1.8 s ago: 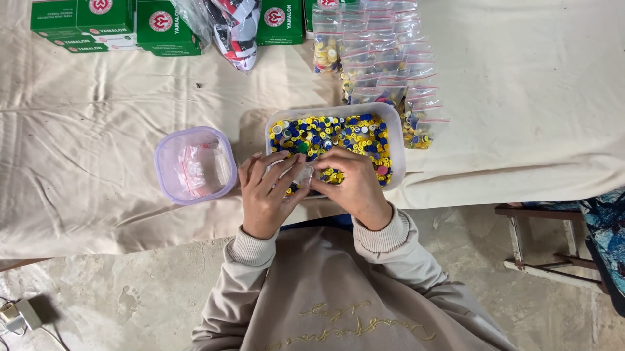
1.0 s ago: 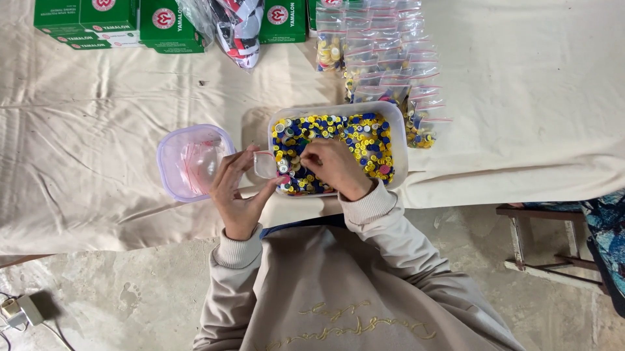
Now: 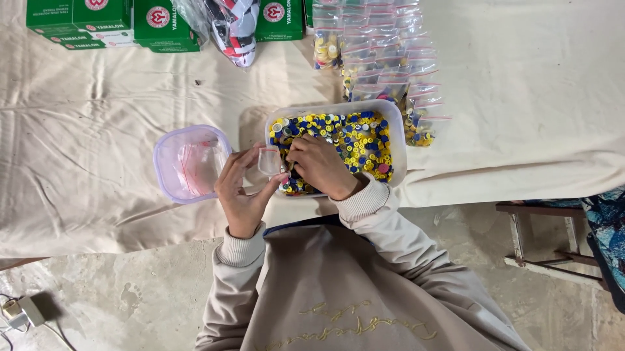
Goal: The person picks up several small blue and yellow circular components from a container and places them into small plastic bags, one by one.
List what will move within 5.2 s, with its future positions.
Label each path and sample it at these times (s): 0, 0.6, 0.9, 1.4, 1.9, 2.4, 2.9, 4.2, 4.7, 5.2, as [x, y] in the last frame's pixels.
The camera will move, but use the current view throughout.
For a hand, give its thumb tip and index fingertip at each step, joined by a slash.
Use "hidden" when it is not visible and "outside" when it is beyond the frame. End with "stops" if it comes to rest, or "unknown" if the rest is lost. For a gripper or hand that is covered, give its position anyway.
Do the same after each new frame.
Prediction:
small clear zip bag: [270, 162] [286, 162] [272, 160] [281, 162] [294, 163] [288, 161] [277, 158] [300, 162] stops
green button: [302, 145] [302, 145] [302, 145] [300, 148] [306, 154] [286, 168] [275, 167] [298, 168] stops
pale yellow button: [291, 161] [293, 155] [271, 165] [279, 167] hidden hidden hidden hidden hidden hidden
left hand: [288, 172]/[260, 147] [303, 174]/[279, 147] [289, 171]/[262, 146] [296, 172]/[271, 147] [308, 174]/[285, 148] [304, 169]/[282, 145] [292, 166]/[270, 145] [312, 170]/[293, 144] stops
right hand: [294, 163]/[292, 158] [297, 158]/[291, 150] [305, 149]/[300, 145] [305, 146]/[309, 154] [308, 156]/[305, 145] [302, 144]/[298, 137] [306, 179]/[306, 174] [304, 161]/[300, 149] [306, 160]/[301, 153] [306, 159]/[301, 155]

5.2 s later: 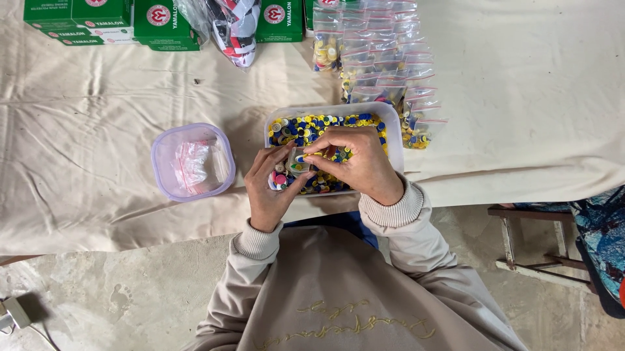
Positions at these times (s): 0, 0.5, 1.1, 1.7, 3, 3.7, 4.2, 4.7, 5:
small clear zip bag: [299, 161] [298, 163] [298, 161] [283, 157] [309, 162] [308, 162] [302, 161] [290, 156] [291, 156]
left hand: [312, 169]/[293, 142] [311, 171]/[293, 146] [310, 169]/[293, 145] [300, 166]/[277, 143] [322, 172]/[305, 147] [319, 171]/[302, 146] [316, 169]/[298, 146] [306, 165]/[285, 142] [307, 167]/[286, 144]
right hand: [307, 157]/[302, 152] [305, 161]/[302, 162] [300, 166]/[297, 159] [316, 159]/[318, 159] [316, 159]/[313, 148] [316, 159]/[310, 148] [312, 153]/[313, 142] [315, 151]/[309, 136] [312, 144]/[312, 145]

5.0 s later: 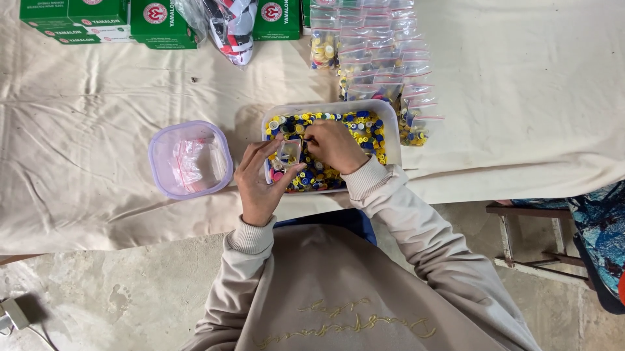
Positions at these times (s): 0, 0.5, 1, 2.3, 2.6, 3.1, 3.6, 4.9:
left hand: [303, 164]/[283, 141] [307, 165]/[289, 141] [313, 165]/[295, 142] [292, 159]/[270, 137] [299, 162]/[280, 141] [310, 164]/[292, 141] [311, 163]/[292, 139] [295, 158]/[273, 138]
right hand: [310, 142]/[310, 143] [314, 148]/[313, 137] [308, 151]/[304, 140] [299, 150]/[299, 145] [312, 145]/[310, 132] [309, 159]/[306, 148] [306, 155]/[304, 146] [317, 170]/[316, 163]

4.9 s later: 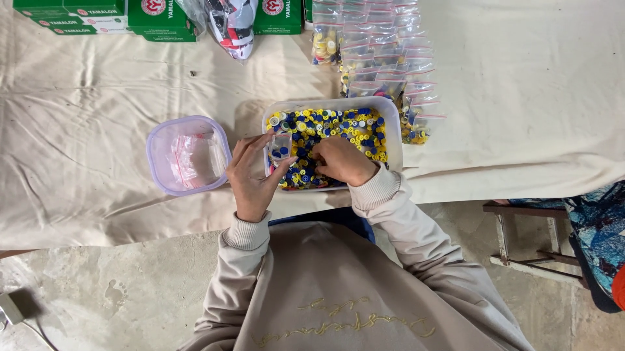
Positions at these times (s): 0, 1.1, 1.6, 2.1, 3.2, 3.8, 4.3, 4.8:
small clear zip bag: [280, 146] [302, 156] [298, 154] [286, 151] [300, 156] [283, 151] [286, 151] [300, 157]
left hand: [295, 156]/[274, 136] [314, 165]/[297, 141] [311, 164]/[293, 139] [301, 161]/[281, 135] [311, 166]/[295, 141] [297, 161]/[276, 137] [301, 161]/[280, 138] [313, 166]/[295, 142]
right hand: [316, 168]/[316, 160] [311, 144]/[312, 147] [308, 134]/[306, 129] [311, 161]/[310, 155] [305, 151]/[303, 145] [309, 162]/[310, 159] [307, 174]/[310, 172] [321, 151]/[318, 142]

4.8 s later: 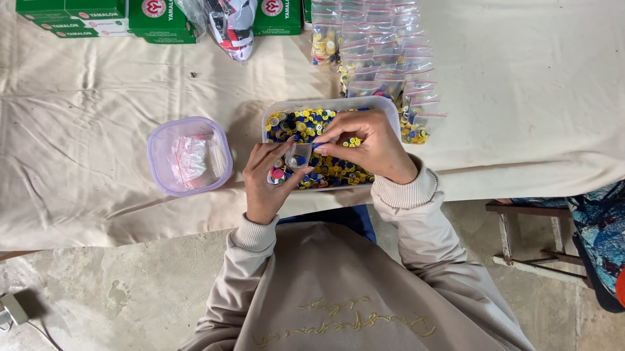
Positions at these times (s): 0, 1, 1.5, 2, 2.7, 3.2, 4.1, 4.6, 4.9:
right hand: [318, 150]/[316, 141] [313, 164]/[314, 161] [308, 173]/[310, 170] [309, 149]/[308, 138] [304, 155]/[299, 143] [304, 151]/[303, 135] [324, 151]/[322, 152] [306, 156]/[307, 147] [311, 156]/[311, 154]

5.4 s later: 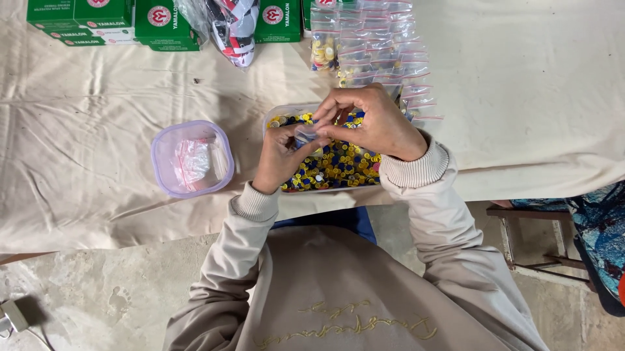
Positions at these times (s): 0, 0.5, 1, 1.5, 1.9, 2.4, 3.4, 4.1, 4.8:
small clear zip bag: [308, 137] [311, 133] [314, 63] [319, 62] stops
small clear zip bag: hidden hidden hidden hidden [181, 161] [261, 150] [294, 150] [310, 154] [317, 158]
left hand: [331, 136]/[328, 140] [322, 126]/[331, 129] [245, 123]/[212, 86] [171, 157]/[164, 150] [174, 152]/[175, 153] [275, 164]/[255, 169] [300, 163]/[296, 170] [280, 164]/[286, 164] [322, 165]/[314, 142]
right hand: [317, 131]/[315, 123] [315, 118]/[310, 115] [314, 53]/[310, 54] [323, 49]/[324, 46] [315, 49]/[322, 22] [271, 183]/[275, 165] [320, 158]/[309, 160] [323, 158]/[328, 153] [317, 164]/[322, 150]

